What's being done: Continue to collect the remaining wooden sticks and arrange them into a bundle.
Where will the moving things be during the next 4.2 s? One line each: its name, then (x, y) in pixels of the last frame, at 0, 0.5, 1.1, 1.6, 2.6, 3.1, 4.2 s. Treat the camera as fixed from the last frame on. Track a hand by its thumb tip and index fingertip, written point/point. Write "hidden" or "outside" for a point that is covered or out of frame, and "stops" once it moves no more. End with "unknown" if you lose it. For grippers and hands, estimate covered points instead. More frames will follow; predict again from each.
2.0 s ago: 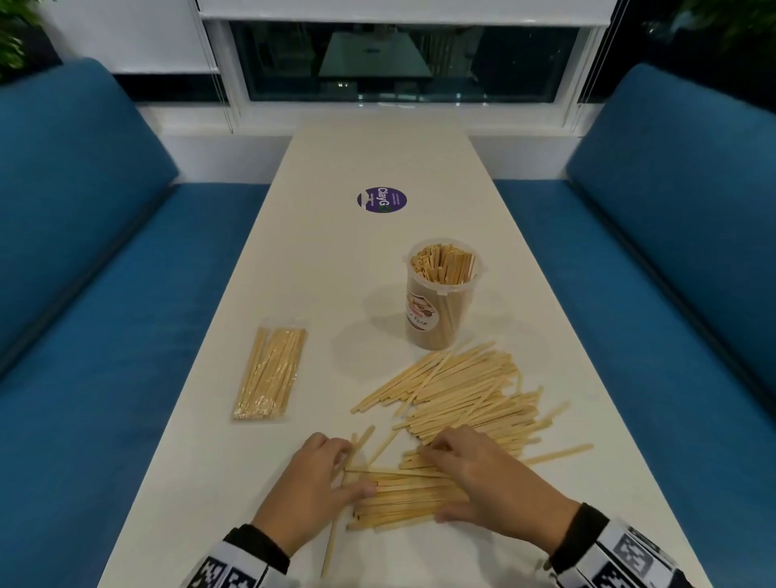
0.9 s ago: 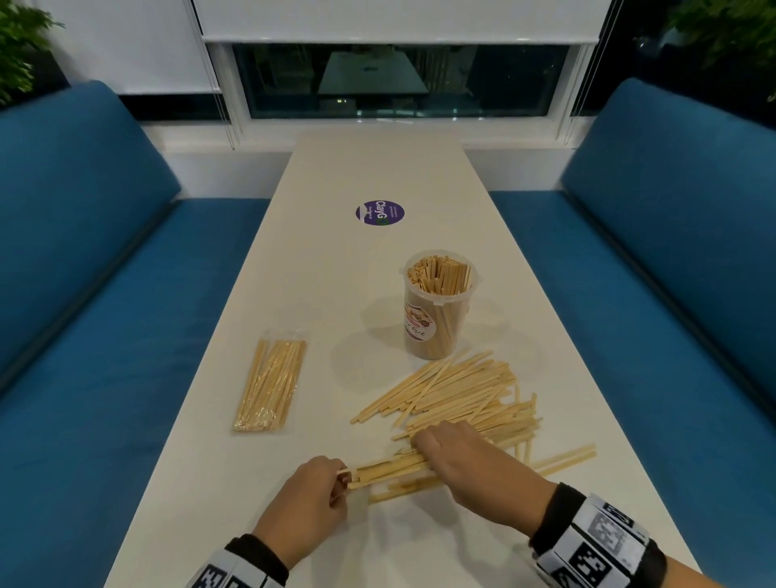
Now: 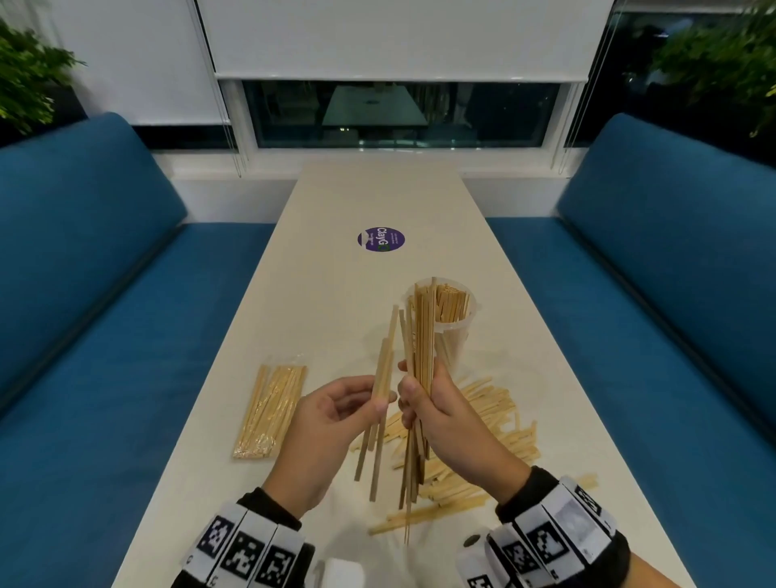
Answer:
bundle of wooden sticks: (418, 394) (429, 396) (455, 371) (459, 332) (423, 353) (379, 370) (385, 359)
left hand: (386, 403)/(384, 379) (411, 392)/(380, 364) (401, 388)/(409, 378) (375, 406)/(407, 419) (386, 380)/(414, 397) (397, 345)/(410, 352) (405, 343)/(403, 367)
right hand: (400, 375)/(391, 365) (408, 367)/(409, 380) (447, 335)/(424, 334) (456, 308)/(430, 307) (383, 350)/(398, 365) (361, 398)/(372, 361) (410, 363)/(385, 394)

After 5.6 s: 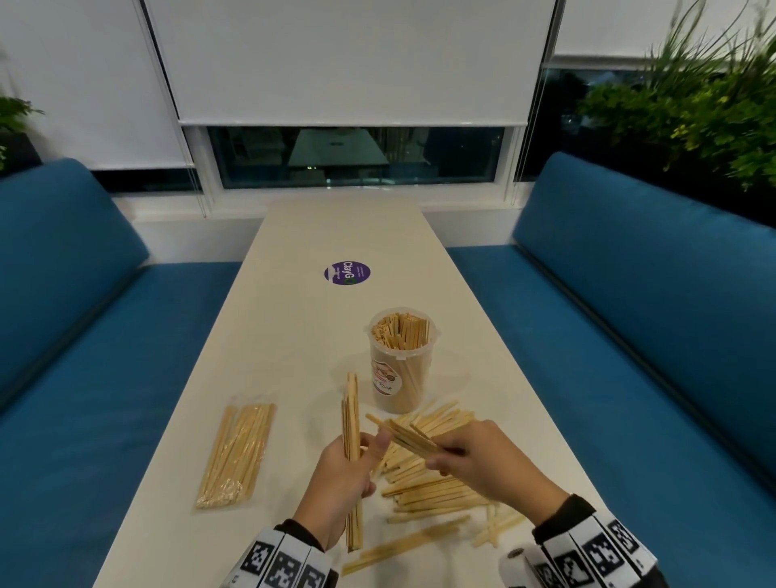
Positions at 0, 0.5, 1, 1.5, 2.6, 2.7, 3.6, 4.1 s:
bundle of wooden sticks: (353, 461) (346, 430) (345, 422) (330, 396) (400, 401) (414, 398) (400, 388) (402, 392)
left hand: (387, 427)/(382, 439) (374, 405)/(371, 430) (367, 389)/(377, 408) (340, 362)/(351, 389) (419, 411)/(423, 409) (425, 425)/(428, 394) (357, 394)/(404, 397) (392, 413)/(402, 409)
right hand: (421, 458)/(430, 469) (370, 438)/(358, 443) (358, 436)/(352, 459) (419, 406)/(390, 430) (366, 399)/(374, 364) (375, 386)/(371, 377) (369, 350)/(377, 374) (355, 372)/(374, 386)

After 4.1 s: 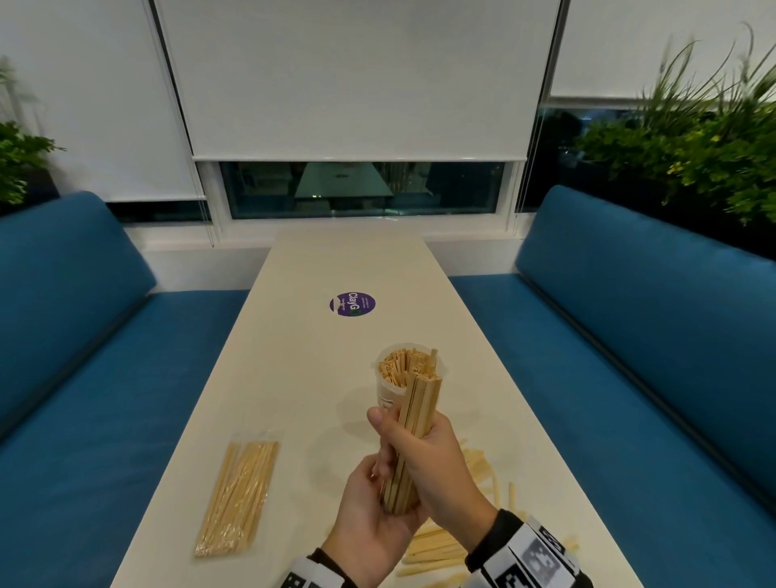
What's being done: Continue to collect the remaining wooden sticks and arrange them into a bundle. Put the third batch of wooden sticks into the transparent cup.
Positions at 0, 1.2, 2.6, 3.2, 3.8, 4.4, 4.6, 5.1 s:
bundle of wooden sticks: (411, 436) (394, 447) hidden (405, 365) hidden hidden hidden hidden
left hand: (400, 456)/(411, 452) (379, 386)/(400, 377) unknown
right hand: (363, 416)/(382, 429) (357, 449)/(373, 477) unknown

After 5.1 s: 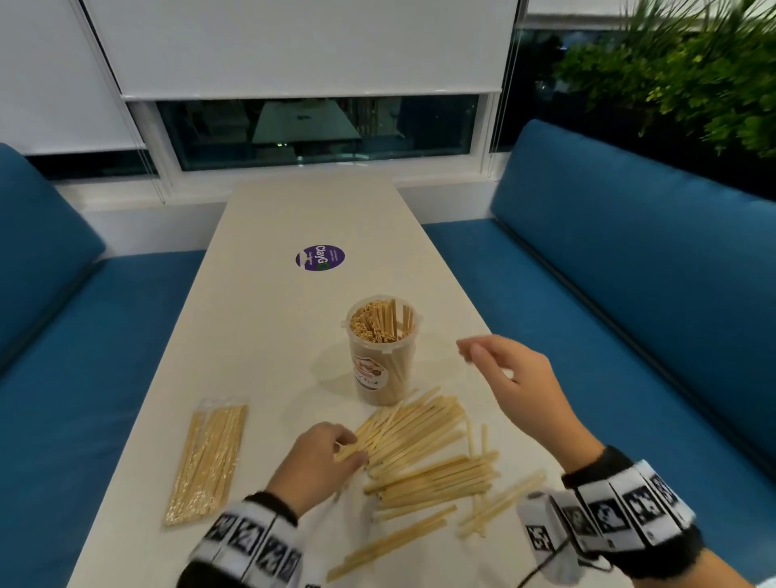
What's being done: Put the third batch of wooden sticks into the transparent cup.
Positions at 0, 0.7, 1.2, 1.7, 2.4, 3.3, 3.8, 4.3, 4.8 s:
bundle of wooden sticks: (412, 451) (416, 458) (409, 460) (390, 441) (409, 431) (429, 393) (394, 376) (387, 370) (415, 347)
left hand: (369, 449)/(361, 433) (384, 442)/(378, 432) (375, 446)/(371, 440) (352, 436)/(361, 441) (389, 453)/(403, 455) (376, 409)/(402, 432) (351, 427)/(377, 425) (356, 430)/(363, 411) (345, 427)/(380, 421)
right hand: (473, 348)/(455, 345) (439, 497)/(425, 444) (441, 481)/(433, 473) (460, 466)/(431, 459) (407, 384)/(409, 401) (410, 354)/(427, 392) (367, 348)/(381, 386) (368, 340)/(384, 331) (416, 296)/(416, 309)

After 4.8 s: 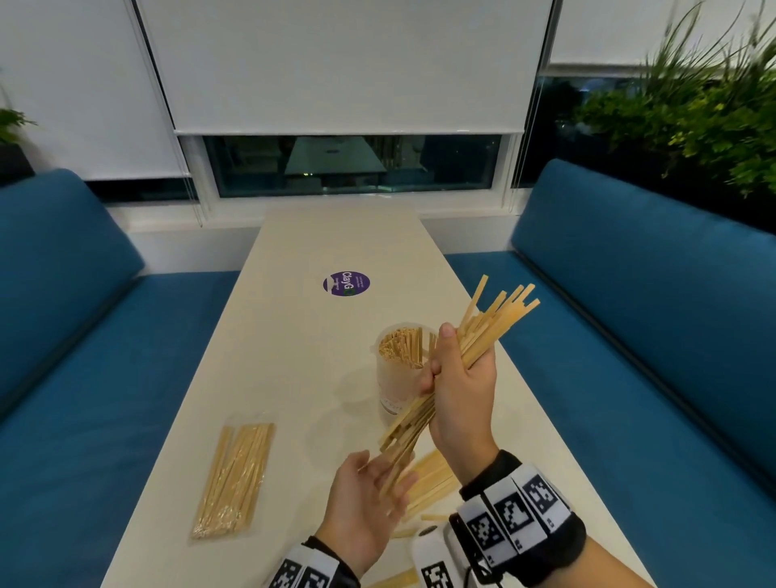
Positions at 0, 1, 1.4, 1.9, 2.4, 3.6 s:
bundle of wooden sticks: (451, 373) (475, 376) (518, 451) (496, 481) (443, 453) (404, 426)
left hand: (372, 450)/(407, 447) (387, 445)/(404, 449) (429, 481)/(412, 458) (406, 468)/(402, 478) (422, 458)/(430, 475) (390, 434)/(415, 423)
right hand: (448, 325)/(449, 338) (434, 366)/(436, 386) (478, 426)/(497, 451) (466, 456)/(471, 472) (406, 438)/(416, 459) (362, 427)/(372, 423)

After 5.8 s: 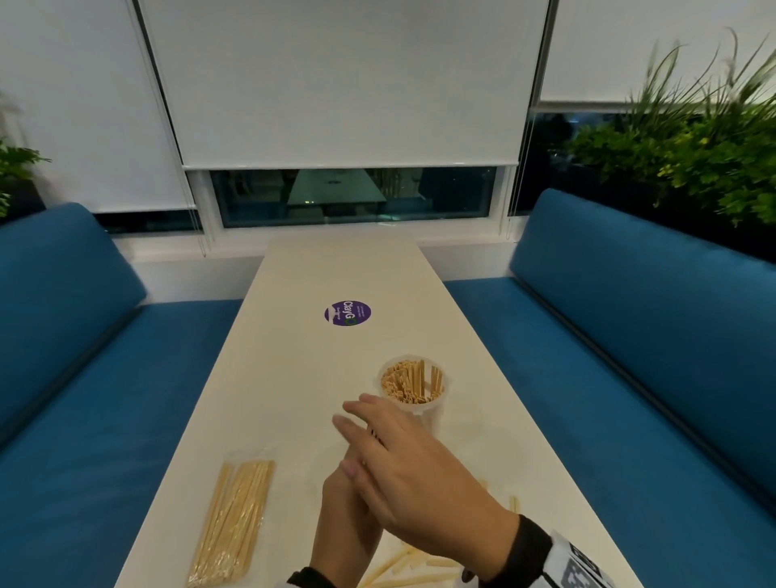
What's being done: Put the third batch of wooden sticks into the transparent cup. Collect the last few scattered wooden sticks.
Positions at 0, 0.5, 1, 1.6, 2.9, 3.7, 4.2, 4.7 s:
small bunch of wooden sticks: (459, 506) (459, 506) (459, 506) (459, 506) (459, 506) (459, 506) (459, 548) (447, 547)
few loose wooden sticks: (561, 570) (561, 570) (561, 570) (561, 570) (561, 570) (561, 570) outside outside

